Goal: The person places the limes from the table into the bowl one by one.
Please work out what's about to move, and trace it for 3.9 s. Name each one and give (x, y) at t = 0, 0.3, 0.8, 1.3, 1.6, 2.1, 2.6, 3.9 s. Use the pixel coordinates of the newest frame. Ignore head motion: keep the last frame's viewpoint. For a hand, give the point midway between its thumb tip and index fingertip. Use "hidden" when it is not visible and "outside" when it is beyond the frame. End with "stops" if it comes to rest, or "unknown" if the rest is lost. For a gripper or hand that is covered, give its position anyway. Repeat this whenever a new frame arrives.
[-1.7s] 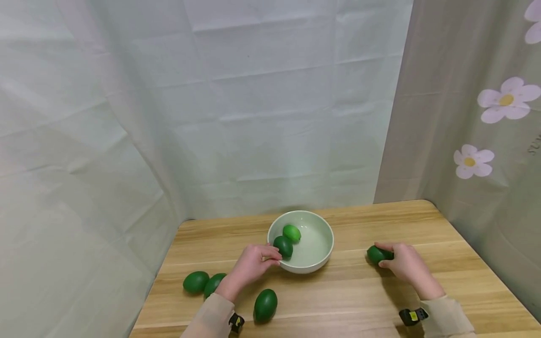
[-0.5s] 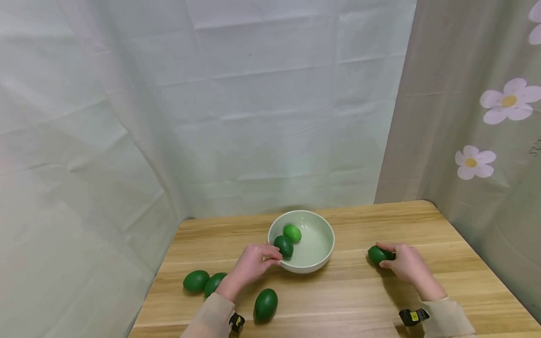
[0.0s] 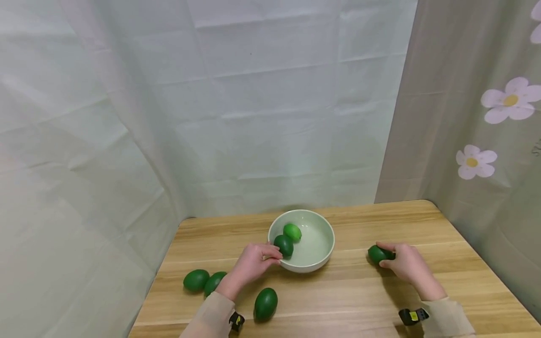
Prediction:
dark green lime: (380, 254) (380, 255) (380, 254) (381, 253) (380, 253) (374, 248) (359, 240) (330, 234)
right hand: (370, 254) (370, 254) (370, 253) (371, 251) (370, 251) (363, 246) (349, 237) (320, 232)

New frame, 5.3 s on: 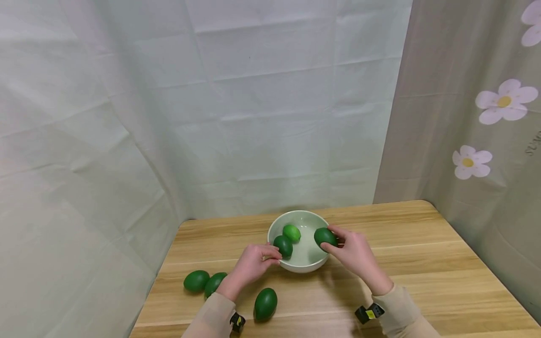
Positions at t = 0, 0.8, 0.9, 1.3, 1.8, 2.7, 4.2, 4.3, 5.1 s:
dark green lime: (325, 238) (322, 238) (321, 238) (320, 237) (318, 237) (312, 235) (309, 232) stops
right hand: (315, 237) (311, 235) (311, 235) (309, 235) (307, 235) (300, 236) (297, 234) stops

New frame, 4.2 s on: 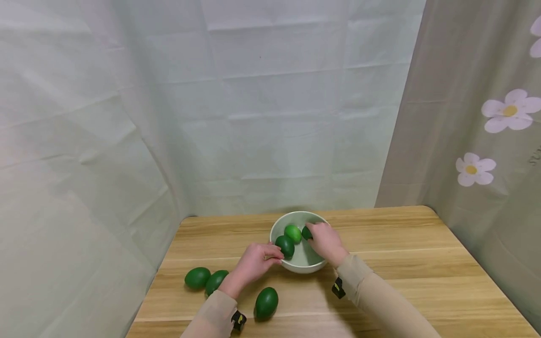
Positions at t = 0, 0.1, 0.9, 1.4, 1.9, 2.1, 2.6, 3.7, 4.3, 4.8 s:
right hand: (299, 234) (299, 234) (298, 233) (297, 233) (300, 230) (304, 232) (310, 250) (316, 259) stops

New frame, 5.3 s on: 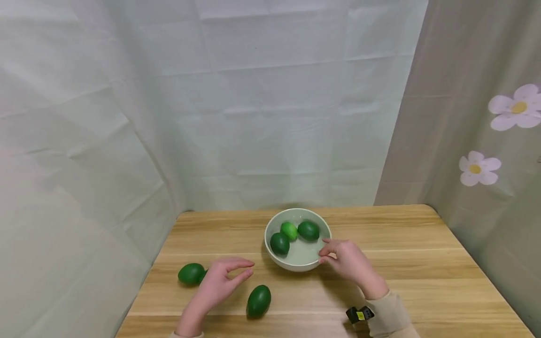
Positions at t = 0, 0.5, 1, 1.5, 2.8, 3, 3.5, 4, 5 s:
dark green lime: (259, 301) (259, 301) (259, 301) (259, 301) (258, 300) (258, 300) (258, 301) (258, 300) (265, 289)
left hand: (244, 271) (257, 280) (259, 286) (258, 299) (256, 301) (256, 301) (256, 301) (257, 298) (261, 289)

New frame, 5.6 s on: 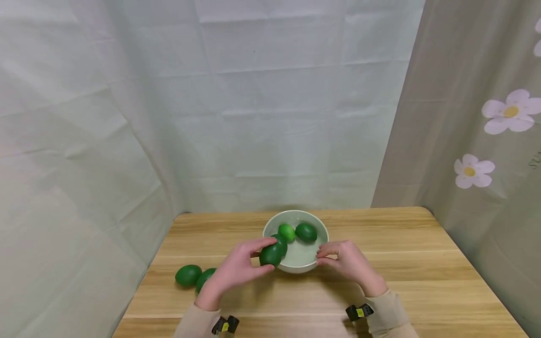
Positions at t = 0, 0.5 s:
dark green lime: (271, 255) (288, 246)
left hand: (266, 256) (286, 247)

